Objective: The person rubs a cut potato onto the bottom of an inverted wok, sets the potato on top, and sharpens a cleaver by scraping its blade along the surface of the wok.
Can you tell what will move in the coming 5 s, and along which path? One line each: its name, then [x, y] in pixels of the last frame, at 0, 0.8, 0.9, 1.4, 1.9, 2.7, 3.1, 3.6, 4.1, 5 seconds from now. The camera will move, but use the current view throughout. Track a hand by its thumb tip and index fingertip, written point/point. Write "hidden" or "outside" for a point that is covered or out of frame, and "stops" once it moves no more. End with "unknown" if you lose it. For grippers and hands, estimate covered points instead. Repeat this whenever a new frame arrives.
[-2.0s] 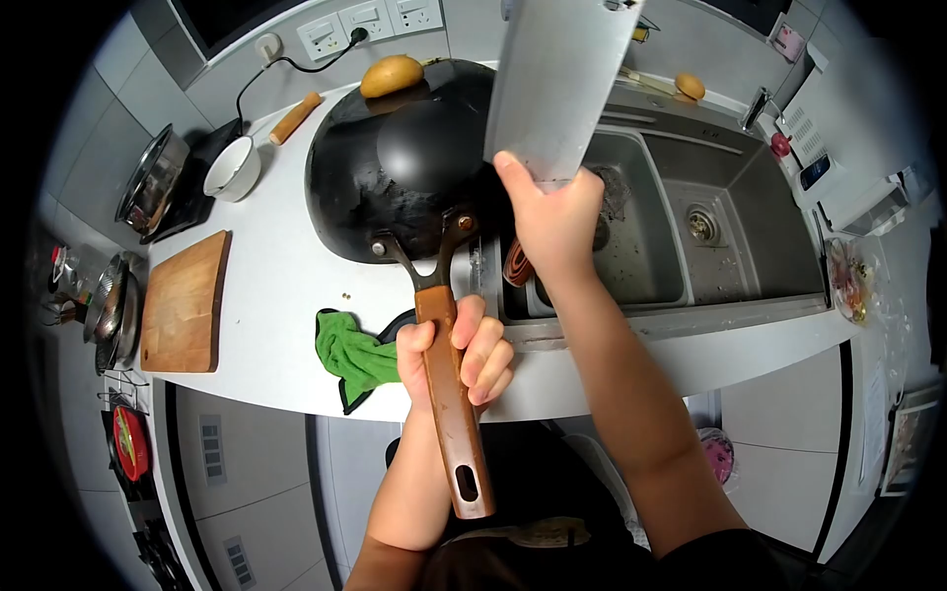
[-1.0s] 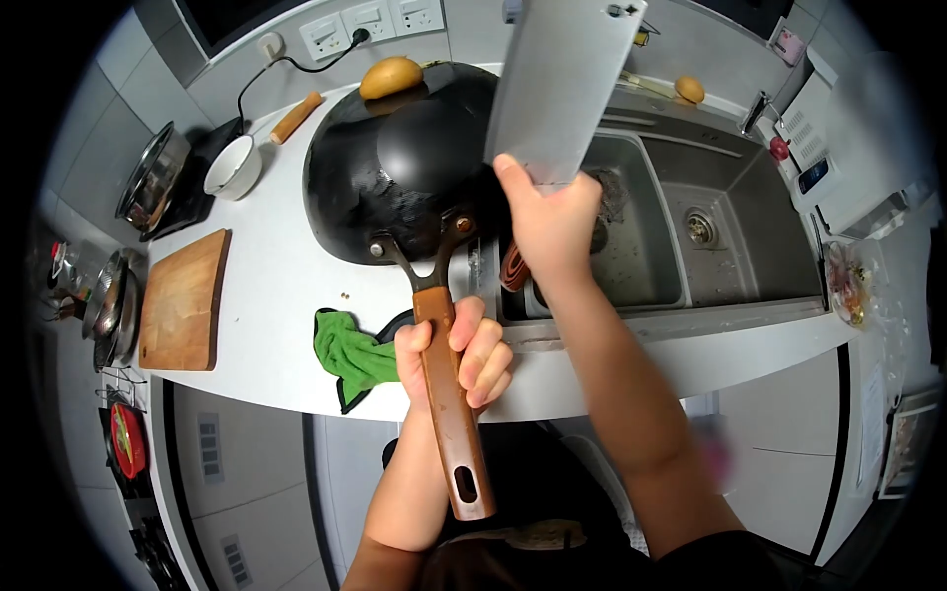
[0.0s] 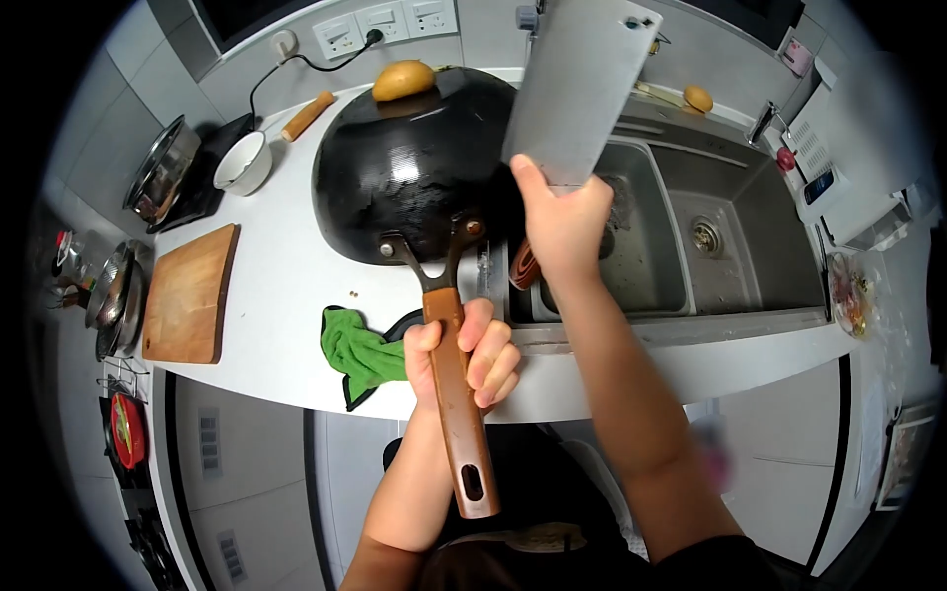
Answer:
black wok with wooden handle: [420, 179] [396, 185] [395, 186] [405, 184] [421, 187] [415, 187] stops
steel cleaver: [576, 99] [570, 93] [570, 95] [577, 96] [552, 98] [498, 88] [483, 93] [459, 104] [478, 94] [475, 95]
yellow potato: [402, 80] [380, 88] [377, 90] [392, 86] [410, 92] [410, 93] stops
left hand: [426, 317]/[461, 345] [420, 293]/[479, 335] [420, 290]/[481, 335] [422, 288]/[487, 321] [454, 299]/[499, 320] [466, 302]/[513, 316] stops
right hand: [519, 161]/[524, 175] [522, 168]/[525, 167] [520, 169]/[528, 169] [524, 167]/[527, 169] [510, 176]/[511, 182] [483, 163]/[496, 175] [467, 160]/[484, 167] [457, 169]/[473, 173] stops

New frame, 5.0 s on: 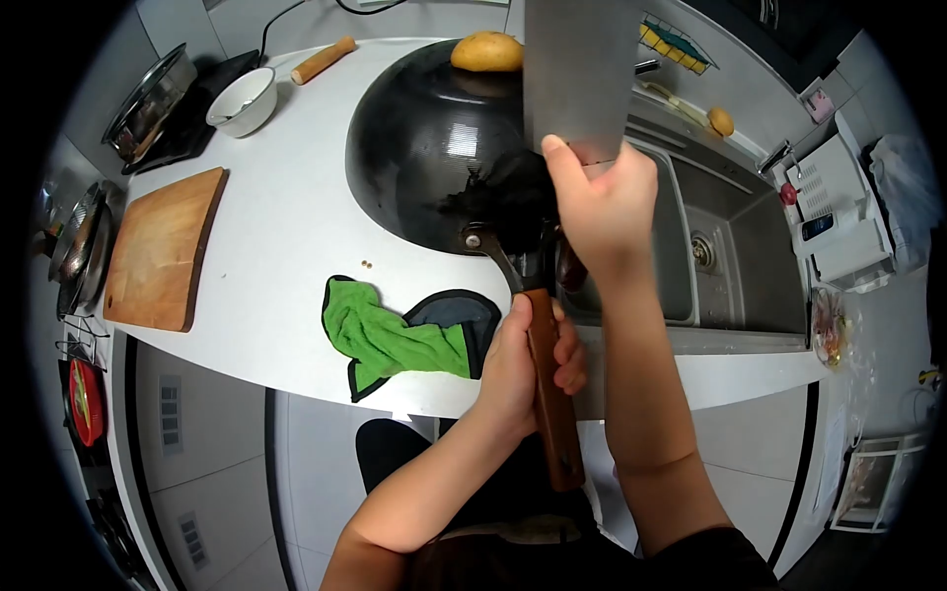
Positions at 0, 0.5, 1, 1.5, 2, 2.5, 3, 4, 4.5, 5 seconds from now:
black wok with wooden handle: [468, 155] [470, 155] [470, 155] [468, 156] [468, 155] [468, 155] [467, 155] [485, 160] [501, 159] [511, 161]
steel cleaver: [579, 74] [558, 77] [538, 77] [569, 76] [544, 77] [530, 76] [544, 78] [625, 77] [629, 101] [601, 100]
yellow potato: [487, 53] [480, 53] [469, 54] [485, 52] [471, 52] [462, 55] [469, 53] [495, 51] [515, 55] [524, 59]
right hand: [546, 142]/[553, 155] [541, 150]/[550, 155] [530, 148]/[538, 157] [540, 151]/[544, 161] [531, 156]/[537, 167] [521, 158]/[527, 166] [521, 159]/[529, 171] [603, 151]/[598, 161] [588, 177]/[602, 163] [541, 176]/[613, 132]

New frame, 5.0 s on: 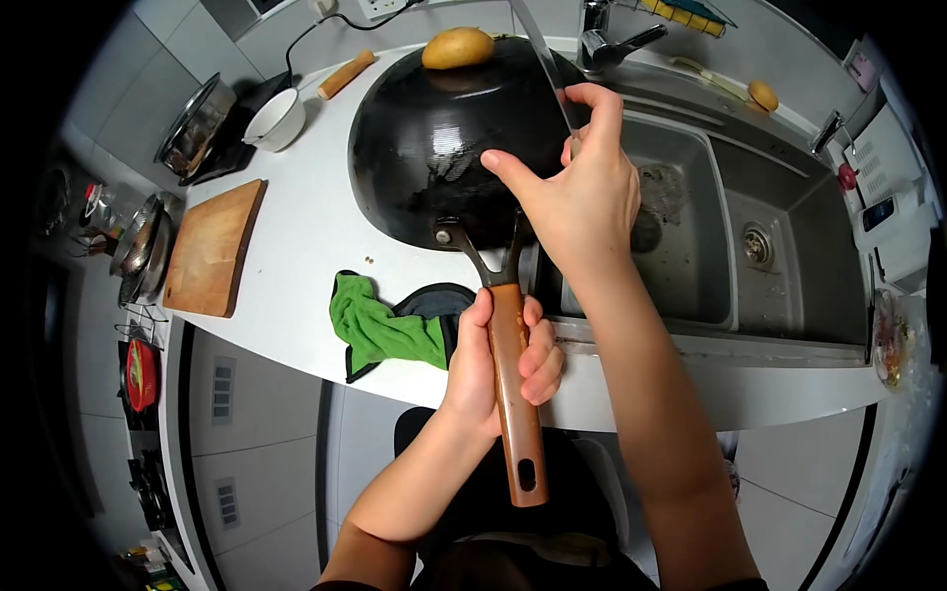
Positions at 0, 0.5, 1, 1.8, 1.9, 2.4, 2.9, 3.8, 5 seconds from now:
black wok with wooden handle: [465, 152] [461, 153] [460, 153] [458, 154] [457, 154] [457, 154] [450, 159] stops
steel cleaver: [550, 71] [573, 69] [567, 72] [560, 79] [535, 83] [574, 76] [558, 85] [576, 93] [600, 108]
yellow potato: [457, 49] [455, 50] [452, 50] [447, 51] [446, 51] [448, 49] [445, 49] [438, 54] [445, 57]
right hand: [499, 163]/[574, 103] [529, 152]/[585, 104] [541, 127]/[548, 145] [534, 137]/[548, 154] [524, 142]/[538, 159] [547, 140]/[559, 153] [524, 157]/[541, 168] [536, 155]/[556, 163] [554, 154]/[565, 165]

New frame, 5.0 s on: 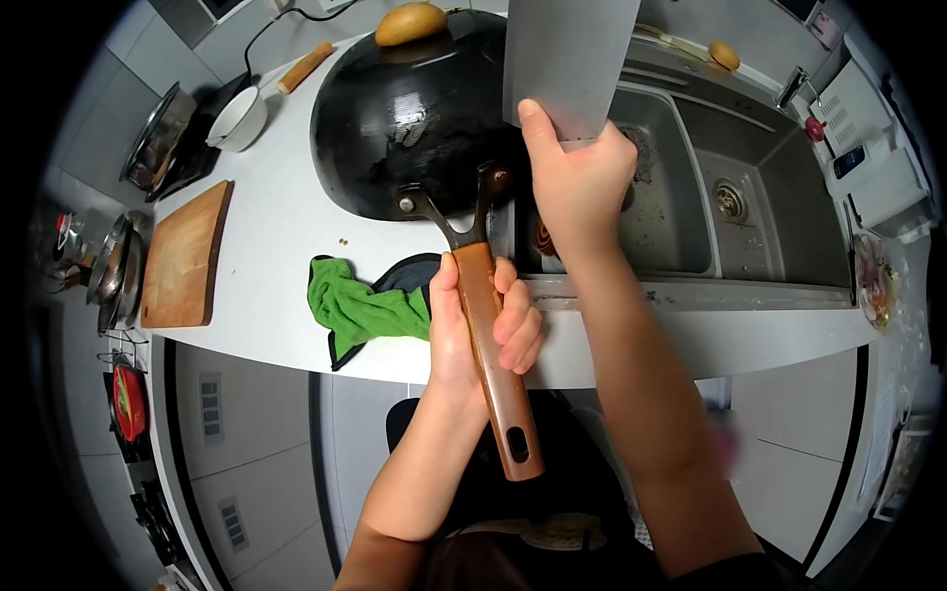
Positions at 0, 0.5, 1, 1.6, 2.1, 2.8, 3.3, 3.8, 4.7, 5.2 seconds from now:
black wok with wooden handle: [422, 127] [421, 126] [419, 127] [418, 127] [414, 129] [413, 128] [413, 128] [412, 129] [430, 92] [461, 90]
steel cleaver: [565, 62] [539, 67] [561, 60] [555, 60] [561, 61] [531, 62] [547, 57] [541, 57] outside [610, 22]
yellow potato: [410, 24] [408, 24] [409, 23] [405, 23] [401, 26] [398, 26] [399, 27] [399, 26] outside outside
left hand: [439, 251]/[494, 285] [441, 251]/[495, 285] [441, 250]/[497, 285] [441, 251]/[496, 285] [440, 252]/[497, 287] [437, 252]/[495, 288] [438, 252]/[495, 289] [439, 252]/[496, 288] [465, 238]/[502, 262] [423, 283]/[488, 294]
right hand: [523, 107]/[535, 120] [507, 117]/[522, 130] [514, 114]/[527, 130] [513, 112]/[527, 128] [514, 112]/[524, 129] [496, 117]/[514, 132] [507, 112]/[520, 136] [503, 116]/[519, 133] [559, 75]/[561, 79] [573, 75]/[573, 91]

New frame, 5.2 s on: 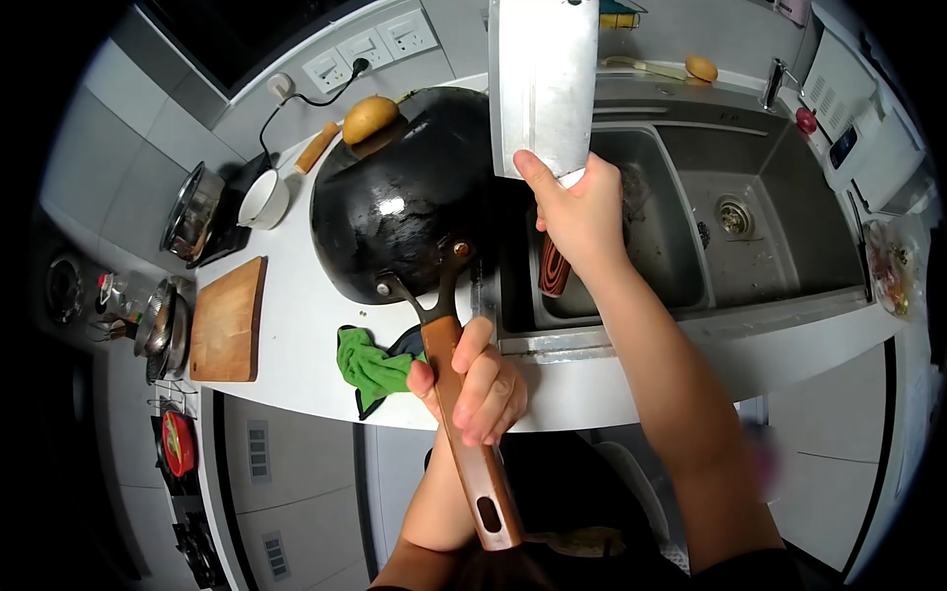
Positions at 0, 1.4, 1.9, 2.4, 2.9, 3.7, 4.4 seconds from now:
black wok with wooden handle: [411, 204] [397, 214] [389, 216] [384, 222] [382, 228] [378, 235] [378, 237]
steel cleaver: [543, 92] [498, 131] [500, 131] [471, 142] [446, 149] [458, 160] [424, 179]
yellow potato: [370, 120] [360, 134] [355, 136] [348, 143] [343, 147] [343, 157] [330, 167]
left hand: [400, 359]/[453, 362] [418, 360]/[460, 358] [430, 357]/[464, 355] [434, 357]/[468, 356] [461, 355]/[475, 355] stops
right hand: [515, 156]/[525, 166] [472, 193]/[498, 192] [475, 194]/[498, 194] [467, 210]/[479, 208] [463, 223]/[480, 214] [465, 231]/[478, 231] [447, 251]/[458, 228]

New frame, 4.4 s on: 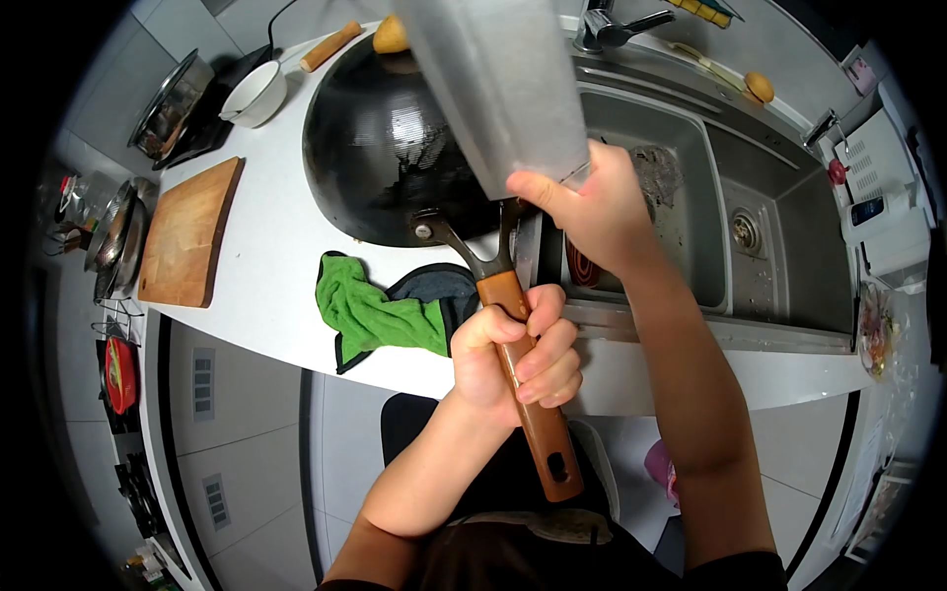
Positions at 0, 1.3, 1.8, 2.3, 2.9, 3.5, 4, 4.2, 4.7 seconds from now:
black wok with wooden handle: [428, 142] [425, 144] [410, 147] [405, 152] [395, 152] [391, 154] stops
steel cleaver: [503, 89] [559, 88] [538, 83] [450, 103] [412, 108] [423, 108] [408, 110] [429, 95] [419, 103]
yellow potato: [391, 35] [410, 31] [400, 33] [396, 37] [390, 42] [396, 38] [402, 36] hidden hidden
left hand: [513, 318]/[524, 330] [511, 323]/[522, 335] [520, 317]/[533, 327] [530, 311]/[541, 318] [531, 303]/[522, 353] [532, 312]/[534, 339] [534, 315]/[535, 344] [528, 313]/[533, 335] [534, 317]/[525, 357]
right hand: [512, 183]/[523, 160] [539, 167]/[549, 172] [521, 174]/[531, 172] [470, 196]/[486, 183] [462, 213]/[475, 194] [461, 211]/[481, 201] [448, 214]/[465, 199] [460, 210]/[476, 200] [457, 212]/[460, 199]

